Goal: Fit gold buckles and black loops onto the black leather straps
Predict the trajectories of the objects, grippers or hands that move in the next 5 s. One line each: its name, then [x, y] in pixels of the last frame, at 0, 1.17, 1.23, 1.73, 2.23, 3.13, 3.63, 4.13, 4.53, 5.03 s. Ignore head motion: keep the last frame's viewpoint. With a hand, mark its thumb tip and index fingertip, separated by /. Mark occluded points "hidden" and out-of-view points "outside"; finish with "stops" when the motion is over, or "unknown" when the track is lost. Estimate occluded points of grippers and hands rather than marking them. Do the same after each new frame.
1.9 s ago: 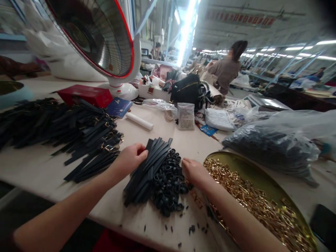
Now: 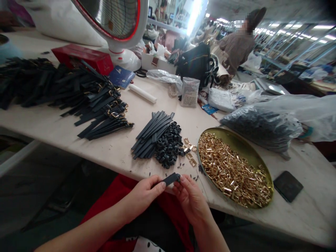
black leather strap: [167, 182] [169, 189] [168, 182] [171, 181] [162, 179] [167, 190] [167, 189] [173, 179] [171, 180] [167, 185]
gold buckle: [192, 160] [192, 160] [192, 160] [190, 157] [177, 176] [160, 191] [165, 184] [167, 178] hidden hidden
left hand: [167, 182]/[166, 192] [167, 192]/[169, 182] [168, 187]/[171, 183] [171, 185]/[169, 193] [168, 187]/[166, 186] [165, 197]/[160, 204] [170, 188]/[164, 195] [171, 183]/[165, 190] [169, 181]/[171, 183] [168, 188]/[166, 193]

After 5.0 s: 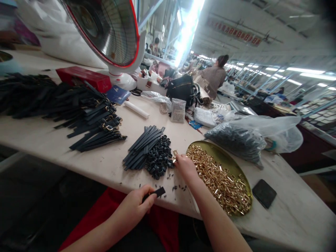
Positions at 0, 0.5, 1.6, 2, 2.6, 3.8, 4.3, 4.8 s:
black leather strap: [156, 193] [152, 192] [153, 189] [152, 198] [147, 230] [153, 213] [153, 216] [150, 237]
black leather loop: [174, 163] [167, 174] [158, 187] [155, 198] [150, 227] [161, 209] [161, 213] [160, 233]
left hand: [157, 196]/[155, 202] [155, 192]/[154, 197] [155, 192]/[158, 195] [151, 199]/[153, 191] [151, 234]/[149, 232] [151, 216]/[154, 216] [153, 220]/[155, 219] [148, 243]/[153, 235]
right hand: [176, 162]/[175, 161] [170, 173]/[165, 168] [159, 188]/[159, 187] [166, 192]/[159, 200] [154, 220]/[159, 226] [154, 214]/[154, 212] [155, 220]/[156, 217] [153, 237]/[153, 235]

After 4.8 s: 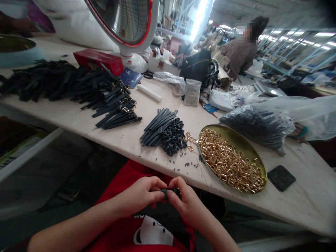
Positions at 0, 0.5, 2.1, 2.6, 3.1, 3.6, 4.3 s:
black leather strap: [167, 193] [165, 194] [124, 111] stops
black leather strap: hidden hidden hidden [150, 140] [159, 184] [160, 171] [170, 168]
black leather loop: hidden hidden hidden hidden [183, 145] [184, 155] [181, 163]
left hand: [166, 196]/[169, 192] [163, 201]/[164, 200] [152, 113]/[150, 110] [160, 129]/[165, 126] [172, 177]/[176, 169] [170, 167]/[174, 163] [171, 173]/[175, 175]
right hand: [169, 193]/[169, 192] [169, 193]/[164, 191] [169, 159]/[165, 154] [195, 144]/[192, 144] [185, 147]/[183, 149] [187, 149]/[179, 154] [184, 160]/[179, 161]

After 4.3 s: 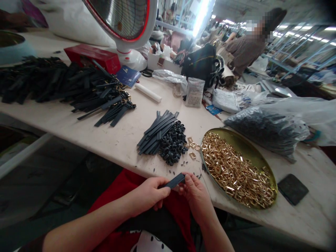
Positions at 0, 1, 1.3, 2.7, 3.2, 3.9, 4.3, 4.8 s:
black leather strap: [171, 184] [174, 200] hidden [166, 197] [171, 190] [172, 182] [172, 195] [171, 194]
gold buckle: [193, 156] [193, 156] [193, 156] [178, 186] [167, 192] [167, 184] [166, 192] [166, 189]
black leather loop: [183, 178] [171, 202] hidden hidden hidden hidden hidden hidden
left hand: [171, 191]/[176, 191] [170, 206]/[170, 215] unknown
right hand: [186, 176]/[181, 175] [175, 200]/[175, 199] [186, 168]/[183, 171] [179, 189]/[178, 184] [174, 188]/[170, 192] [174, 182]/[173, 185] [172, 197]/[173, 200] [176, 192]/[174, 196]

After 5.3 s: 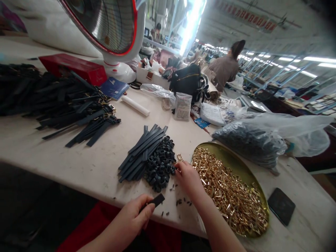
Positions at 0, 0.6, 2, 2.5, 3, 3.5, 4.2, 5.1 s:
black leather strap: [155, 202] [155, 220] [148, 235] outside outside outside outside outside
gold buckle: hidden hidden [156, 236] [172, 251] outside outside outside outside
black leather loop: [174, 170] [164, 220] [151, 234] [164, 247] hidden hidden hidden hidden
left hand: [156, 205]/[153, 213] [161, 227]/[157, 241] [154, 236]/[149, 234] outside outside outside outside outside
right hand: [177, 171]/[174, 170] [168, 223]/[169, 216] outside/[157, 236] [159, 248]/[164, 240] outside outside outside outside/[144, 233]

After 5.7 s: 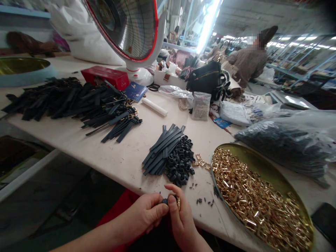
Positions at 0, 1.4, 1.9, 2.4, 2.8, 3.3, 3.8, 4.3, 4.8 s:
black leather strap: [166, 202] [122, 138] stops
black leather strap: hidden hidden [148, 147] [161, 217] [173, 210] [183, 209] [181, 187] [181, 197] [177, 219]
gold buckle: hidden hidden hidden hidden [203, 162] [203, 162] [203, 162] [208, 170] hidden
black leather loop: hidden hidden hidden [188, 179] [189, 194] [183, 209] hidden hidden hidden
left hand: [171, 205]/[165, 215] [154, 137]/[152, 138] [161, 132]/[159, 133] [178, 208]/[175, 202] [182, 207]/[176, 210] [180, 216]/[176, 223] [181, 192]/[183, 195] [182, 204]/[177, 213] [188, 236]/[182, 237]
right hand: [172, 197]/[166, 187] [188, 191]/[186, 184] [199, 187]/[197, 181] [189, 182]/[192, 183] [193, 197]/[191, 192] [186, 211]/[185, 207] [204, 174]/[202, 173] [207, 172]/[204, 172] [188, 234]/[180, 222]

